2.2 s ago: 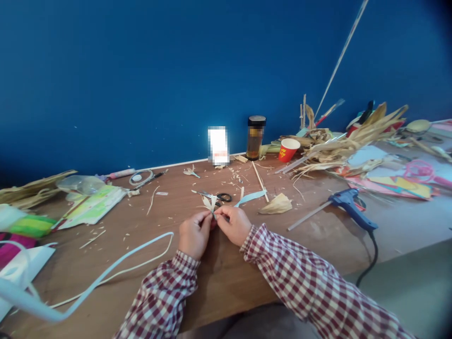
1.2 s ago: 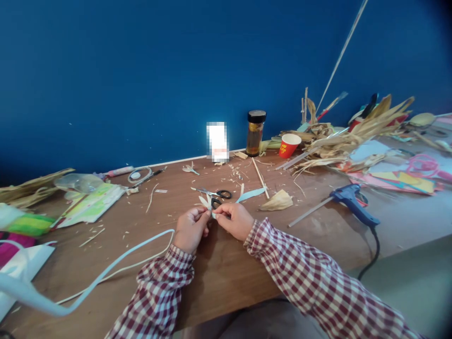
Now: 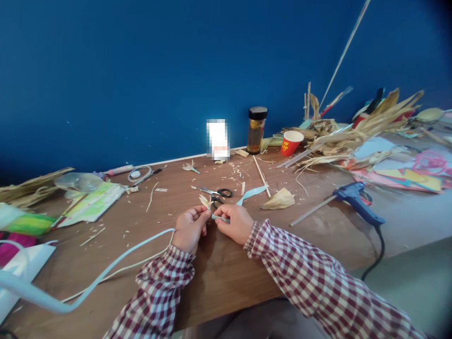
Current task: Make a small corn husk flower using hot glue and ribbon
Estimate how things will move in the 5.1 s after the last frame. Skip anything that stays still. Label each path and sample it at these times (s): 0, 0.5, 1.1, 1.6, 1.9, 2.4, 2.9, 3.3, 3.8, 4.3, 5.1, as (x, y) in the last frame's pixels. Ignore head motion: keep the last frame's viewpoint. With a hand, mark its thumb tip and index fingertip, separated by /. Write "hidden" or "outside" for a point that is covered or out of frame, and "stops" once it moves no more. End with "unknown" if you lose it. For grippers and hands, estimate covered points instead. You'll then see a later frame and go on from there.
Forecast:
light blue ribbon: (247, 195) (247, 195) (247, 195) (249, 195) (251, 195) (226, 212) (237, 201) (254, 195) stops
left hand: (213, 209)/(208, 210) (213, 210)/(209, 211) (214, 212)/(210, 214) (215, 213)/(207, 211) (214, 211)/(206, 208) (211, 211)/(206, 207) (206, 208)/(198, 203) (208, 209)/(198, 201) (214, 211)/(205, 201) (215, 212)/(204, 199) (216, 216)/(211, 208)
right hand: (216, 219)/(215, 220) (216, 215)/(218, 218) (220, 218)/(219, 217) (217, 217)/(217, 216) (217, 217)/(219, 220) (231, 211)/(235, 211) (273, 179)/(270, 176) (213, 208)/(209, 208) (216, 216)/(217, 217) (215, 217)/(215, 219) (213, 219)/(218, 222)

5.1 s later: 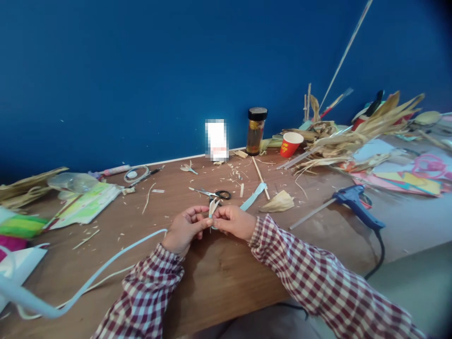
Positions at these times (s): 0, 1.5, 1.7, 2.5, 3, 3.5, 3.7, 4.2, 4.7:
light blue ribbon: (250, 201) (254, 200) (253, 201) (258, 201) (227, 220) (231, 214) (233, 216) (237, 210) (239, 208)
left hand: (213, 219)/(209, 210) (217, 219)/(215, 219) (216, 219)/(213, 220) (214, 220)/(212, 222) (214, 220)/(211, 222) (212, 219)/(208, 221) stops
right hand: (210, 223)/(215, 225) (219, 224)/(218, 224) (219, 225)/(218, 224) (224, 218)/(225, 219) (231, 214)/(233, 215) (241, 207)/(242, 209) (242, 209)/(244, 212) (250, 201)/(250, 201) (259, 188)/(250, 182)

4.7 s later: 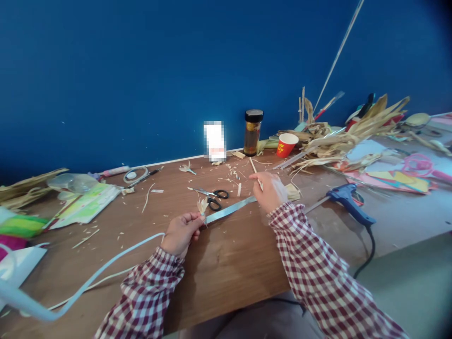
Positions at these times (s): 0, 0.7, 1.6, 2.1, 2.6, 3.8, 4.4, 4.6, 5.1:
light blue ribbon: (236, 206) (251, 201) (248, 200) (248, 200) stops
left hand: (208, 217)/(204, 219) (214, 220)/(210, 221) (212, 222)/(209, 221) (213, 219)/(206, 210) (214, 220)/(200, 206) (215, 221)/(214, 215) (213, 218)/(212, 220) (213, 216)/(212, 217) (215, 222)/(215, 217)
right hand: (255, 187)/(247, 181) (214, 223)/(214, 223) (214, 224)/(213, 226) (213, 223)/(212, 224) (212, 226)/(211, 227) (215, 225)/(214, 224) (214, 222)/(216, 223) stops

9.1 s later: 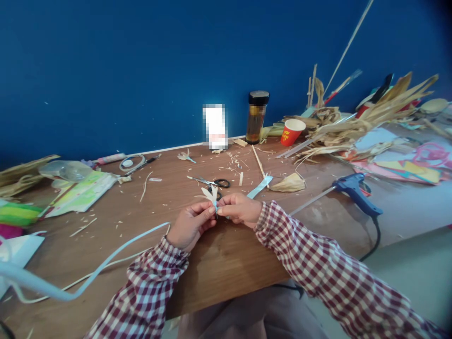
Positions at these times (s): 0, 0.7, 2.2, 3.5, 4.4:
small corn husk flower: (212, 196) (209, 196) (215, 201) (217, 204) (214, 205)
light blue ribbon: (255, 191) (256, 192) (255, 193) (246, 208) (250, 204)
blue hot glue gun: (353, 186) (353, 186) (353, 186) (353, 186) (372, 177)
left hand: (216, 209)/(217, 206) (218, 206)/(217, 208) (219, 215)/(215, 204) (220, 214)/(211, 199) (220, 213)/(210, 197)
right hand: (215, 212)/(220, 211) (218, 207)/(220, 214) (219, 217)/(219, 221) (248, 210)/(245, 200) (378, 193)/(384, 183)

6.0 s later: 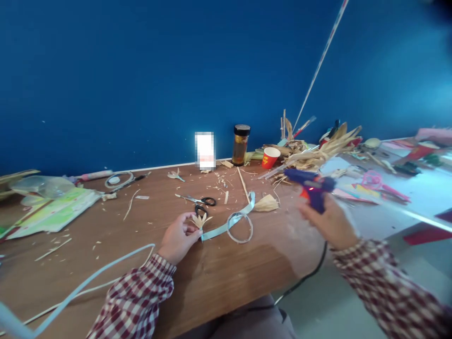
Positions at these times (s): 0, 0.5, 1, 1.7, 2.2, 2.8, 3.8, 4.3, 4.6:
light blue ribbon: (230, 223) (224, 228) (233, 221) (234, 220) (234, 220) (246, 209) stops
blue hot glue gun: (312, 186) (246, 225) (293, 197) (349, 185) (290, 203) (230, 230) (226, 229) stops
thin roll of tape: (240, 228) (237, 233) (265, 208) (327, 207) stops
right hand: (297, 203)/(302, 204) (246, 243)/(246, 230) (276, 217)/(278, 217) (328, 202)/(334, 202) (298, 208)/(292, 218) (241, 232)/(247, 259) (236, 231)/(245, 255) (235, 234)/(244, 254) (234, 234)/(244, 254)

